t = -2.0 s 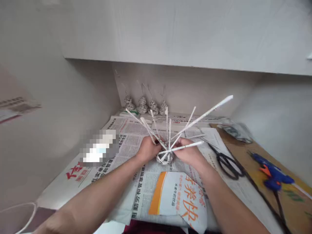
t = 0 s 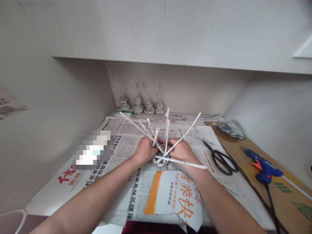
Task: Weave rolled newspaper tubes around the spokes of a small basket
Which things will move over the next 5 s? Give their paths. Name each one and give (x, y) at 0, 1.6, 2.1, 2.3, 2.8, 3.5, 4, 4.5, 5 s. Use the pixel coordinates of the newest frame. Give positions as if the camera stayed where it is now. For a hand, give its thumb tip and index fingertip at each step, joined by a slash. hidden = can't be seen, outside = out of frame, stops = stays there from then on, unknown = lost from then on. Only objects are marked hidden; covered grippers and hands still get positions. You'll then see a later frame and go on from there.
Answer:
left hand: (160, 146)/(163, 144) (156, 148)/(161, 141) (157, 145)/(159, 145) (158, 145)/(160, 145) (159, 144)/(160, 143) (161, 143)/(160, 138) (159, 143)/(160, 142) (159, 143)/(161, 143) (159, 145)/(164, 147)
right hand: (165, 148)/(165, 150) (167, 149)/(164, 149) (167, 148)/(164, 150) (166, 148)/(165, 151) (165, 144)/(164, 143) (172, 133)/(175, 131) (172, 144)/(172, 148) (169, 142)/(170, 147) (168, 148)/(165, 147)

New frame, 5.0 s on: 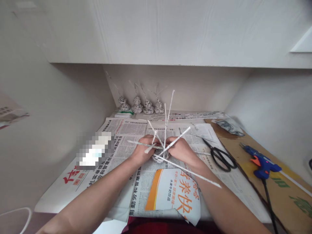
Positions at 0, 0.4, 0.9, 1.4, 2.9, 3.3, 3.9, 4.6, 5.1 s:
left hand: (158, 145)/(163, 146) (158, 144)/(161, 144) (158, 145)/(162, 144) (160, 155)/(165, 141) (158, 143)/(158, 143) stops
right hand: (167, 147)/(164, 146) (167, 148)/(165, 149) (166, 147)/(165, 148) (165, 148)/(164, 150) (165, 140)/(165, 140) (166, 136)/(168, 139) (167, 136)/(168, 137) (172, 129)/(176, 133) (186, 125)/(171, 135)

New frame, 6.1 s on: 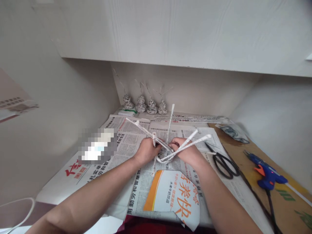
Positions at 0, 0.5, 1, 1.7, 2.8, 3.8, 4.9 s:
small woven newspaper basket with spokes: (165, 153) (165, 154) (165, 155) (162, 160) (161, 157) (163, 154) (163, 153)
left hand: (160, 145)/(162, 145) (163, 145)/(164, 146) (162, 146)/(162, 148) (163, 155)/(166, 148) (163, 146)/(160, 148) stops
right hand: (171, 145)/(171, 148) (174, 145)/(173, 148) (171, 146)/(170, 149) (167, 150)/(165, 153) (166, 146)/(166, 147) (172, 137)/(174, 135) (168, 146)/(168, 146)

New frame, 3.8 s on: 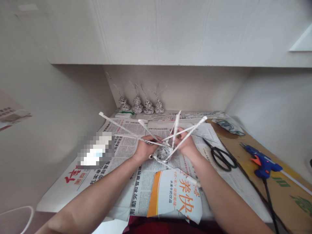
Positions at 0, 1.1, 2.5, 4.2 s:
left hand: (162, 142)/(162, 141) (160, 143)/(163, 142) (159, 143)/(160, 144) (160, 146)/(159, 146)
right hand: (170, 135)/(171, 133) (167, 145)/(166, 145) (163, 146)/(164, 147) (167, 143)/(167, 143)

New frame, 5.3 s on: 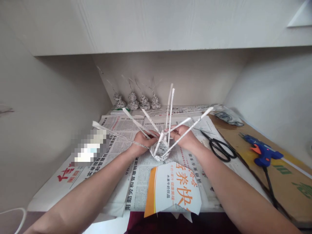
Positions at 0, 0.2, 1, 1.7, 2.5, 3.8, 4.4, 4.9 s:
small woven newspaper basket with spokes: (159, 150) (160, 150) (161, 152) (159, 151) (161, 153) (157, 138) stops
left hand: (159, 139)/(159, 137) (159, 139)/(159, 138) (159, 140)/(162, 138) (158, 136)/(160, 138) (159, 141)/(158, 140) (152, 130)/(154, 130) (151, 128)/(154, 127) (153, 135)/(156, 127)
right hand: (167, 132)/(166, 133) (166, 135)/(168, 138) (167, 142)/(167, 143) (163, 139)/(167, 143) (167, 143)/(165, 145) (154, 141)/(155, 127) (153, 141)/(154, 128) (152, 145)/(155, 126)

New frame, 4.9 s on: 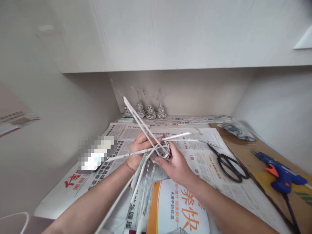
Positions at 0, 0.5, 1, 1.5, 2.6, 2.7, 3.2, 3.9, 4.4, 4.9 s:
small woven newspaper basket with spokes: (160, 150) (160, 151) (161, 151) (156, 154) (157, 156) (156, 157) (160, 158) stops
left hand: (158, 147)/(161, 139) (159, 159)/(164, 147) (158, 157)/(165, 149) (156, 144)/(156, 143) (155, 144)/(158, 145) (156, 145)/(159, 147) (157, 152)/(161, 146) (155, 152)/(158, 149) stops
right hand: (157, 158)/(161, 138) (159, 167)/(160, 136) (155, 169)/(161, 138) (165, 144)/(160, 153) (166, 147)/(170, 157) (169, 145)/(170, 150) (170, 150)/(166, 150) (176, 151)/(169, 151) (179, 152)/(170, 151) (179, 154)/(171, 152)

